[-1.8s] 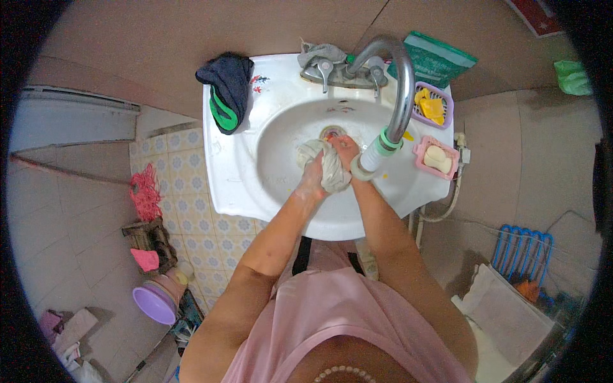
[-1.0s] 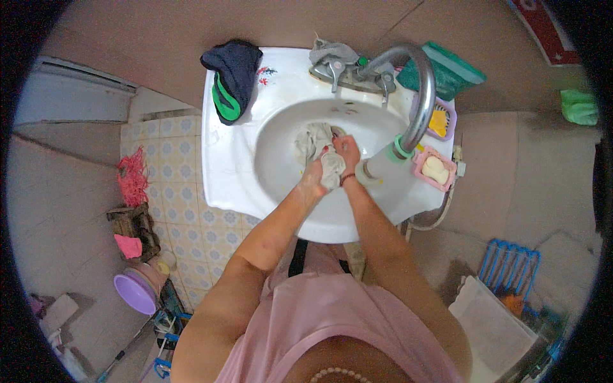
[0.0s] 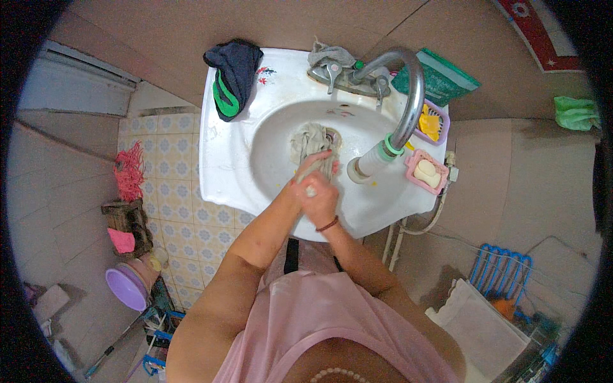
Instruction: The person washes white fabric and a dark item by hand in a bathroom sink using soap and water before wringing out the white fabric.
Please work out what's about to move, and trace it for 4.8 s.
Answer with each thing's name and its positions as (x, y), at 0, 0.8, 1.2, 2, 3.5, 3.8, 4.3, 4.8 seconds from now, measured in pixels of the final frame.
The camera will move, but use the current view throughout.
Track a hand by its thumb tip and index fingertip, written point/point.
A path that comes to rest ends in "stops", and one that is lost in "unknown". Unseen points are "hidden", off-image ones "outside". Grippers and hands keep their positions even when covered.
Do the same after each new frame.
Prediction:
white fabric: (314, 151) (321, 153) (318, 152) (328, 158) (339, 165) (328, 160) (320, 157) (323, 158)
left hand: (327, 149)/(333, 156) (326, 158)/(322, 150) (328, 153)/(337, 157) (324, 146)/(338, 146) (314, 142)/(325, 142) (326, 142)/(339, 144) (308, 127)/(328, 137) (306, 127)/(314, 128)
right hand: (302, 181)/(308, 173) (337, 157)/(335, 152) (324, 168)/(329, 157) (329, 139)/(331, 145) (299, 167)/(303, 159) (329, 139)/(333, 144) (327, 139)/(330, 136) (330, 153)/(330, 142)

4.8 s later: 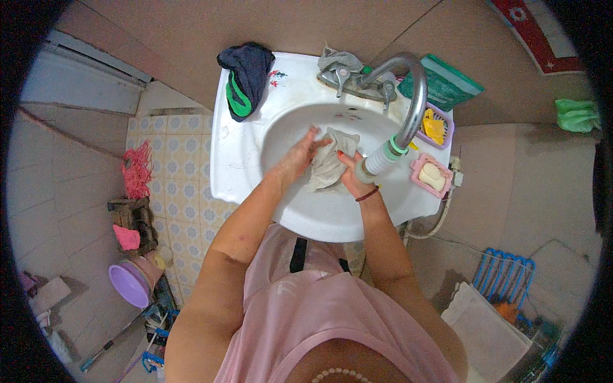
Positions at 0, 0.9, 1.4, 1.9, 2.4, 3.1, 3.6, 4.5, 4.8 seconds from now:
white fabric: (330, 161) (331, 166) (338, 178) (341, 173) (323, 159) (329, 162) (327, 164) (318, 165) (341, 175)
yellow soap piece: (435, 128) (435, 128) (435, 128) (432, 122) hidden hidden hidden (340, 156) (343, 164)
left hand: (314, 129)/(322, 131) (329, 147)/(326, 147) (349, 177)/(354, 178) (349, 158)/(360, 158) (341, 156)/(362, 161) (341, 173)/(355, 176) (343, 171)/(343, 172) (326, 155)/(345, 160) (308, 153)/(327, 154)
right hand: (337, 156)/(337, 145) (362, 155)/(360, 137) (377, 152)/(379, 142) (426, 127)/(434, 114) (348, 176)/(351, 163) (357, 157)/(358, 156) (354, 157)/(354, 156) (332, 155)/(331, 151) (313, 174)/(316, 162)

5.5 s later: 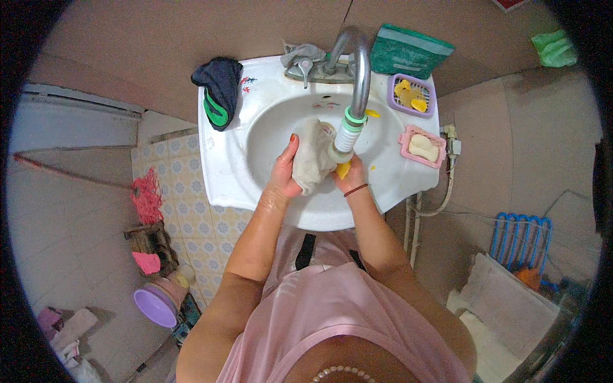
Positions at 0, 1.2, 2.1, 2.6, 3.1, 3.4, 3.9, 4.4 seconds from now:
white fabric: (312, 157) (326, 159) (329, 166) (329, 178) (314, 161) (337, 155) (329, 151) (319, 149)
yellow soap piece: (343, 170) (324, 180) (420, 101) (416, 96) stops
left hand: (294, 136)/(318, 135) (318, 152)/(324, 150) (314, 150)/(333, 149) (334, 142)/(343, 143) (314, 144)/(327, 145) (315, 145)/(326, 143) (313, 145)/(323, 143) (313, 138)/(319, 128)
right hand: (349, 148)/(337, 139) (297, 172)/(291, 166) (445, 92)/(445, 87) (328, 159)/(330, 136) (290, 188)/(294, 180) (303, 153)/(306, 150) (292, 166)/(299, 159) (348, 143)/(337, 138)

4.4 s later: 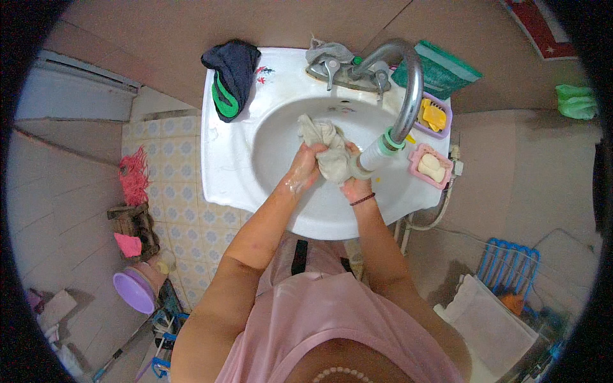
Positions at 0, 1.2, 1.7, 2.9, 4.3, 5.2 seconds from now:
left hand: (327, 143)/(333, 132) (331, 152)/(344, 151) (337, 150)/(339, 153) (318, 136)/(337, 138) (332, 138)/(337, 142) (314, 137)/(323, 139)
right hand: (359, 151)/(348, 145) (336, 136)/(338, 144) (341, 146)/(340, 148) (296, 161)/(307, 159) (314, 173)/(319, 165) (299, 161)/(303, 160)

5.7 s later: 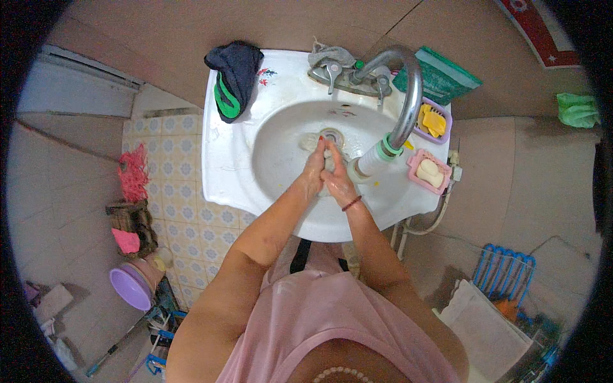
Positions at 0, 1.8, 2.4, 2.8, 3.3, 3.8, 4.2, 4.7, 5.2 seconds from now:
white fabric: (327, 159) (365, 166) (359, 131) (293, 151) (302, 190) (319, 184) (337, 213) (349, 175) (350, 171)
left hand: (320, 139)/(333, 147) (308, 160)/(304, 148) (296, 160)/(287, 142) (311, 184)/(313, 162) (279, 164)/(276, 142) (287, 166)/(279, 143) (285, 162)/(275, 140) (329, 167)/(330, 146) (341, 209)/(347, 188)
right hand: (324, 169)/(329, 145) (371, 161)/(373, 153) (347, 136)/(360, 130) (294, 166)/(292, 153) (300, 179)/(302, 162) (324, 175)/(332, 168) (334, 198)/(330, 187) (364, 172)/(368, 166) (363, 169)/(368, 157)

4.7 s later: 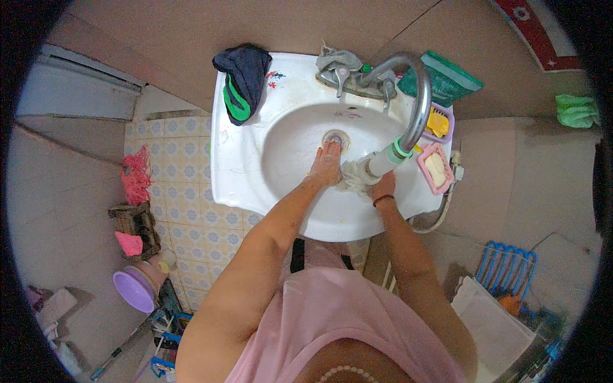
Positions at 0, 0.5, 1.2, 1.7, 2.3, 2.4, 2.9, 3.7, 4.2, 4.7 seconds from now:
white fabric: (354, 175) (355, 172) (333, 181) (343, 149) (330, 176) (331, 174) (313, 168) (322, 165) (319, 152) (334, 172)
left hand: (335, 168)/(335, 147) (347, 208)/(353, 188) (306, 125)/(311, 127) (296, 135)/(296, 128) (325, 155)/(333, 156) (324, 154)/(332, 155) (298, 149)/(316, 147) (328, 149)/(339, 155) (320, 146)/(331, 147) (314, 148)/(329, 156)
right hand: (369, 172)/(373, 167) (367, 169)/(372, 158) (338, 177)/(343, 170) (348, 146)/(351, 138) (336, 151)/(339, 148) (339, 154)/(344, 149) (330, 158)/(338, 140) (307, 194)/(314, 183) (304, 171)/(313, 162) (351, 172)/(341, 163)

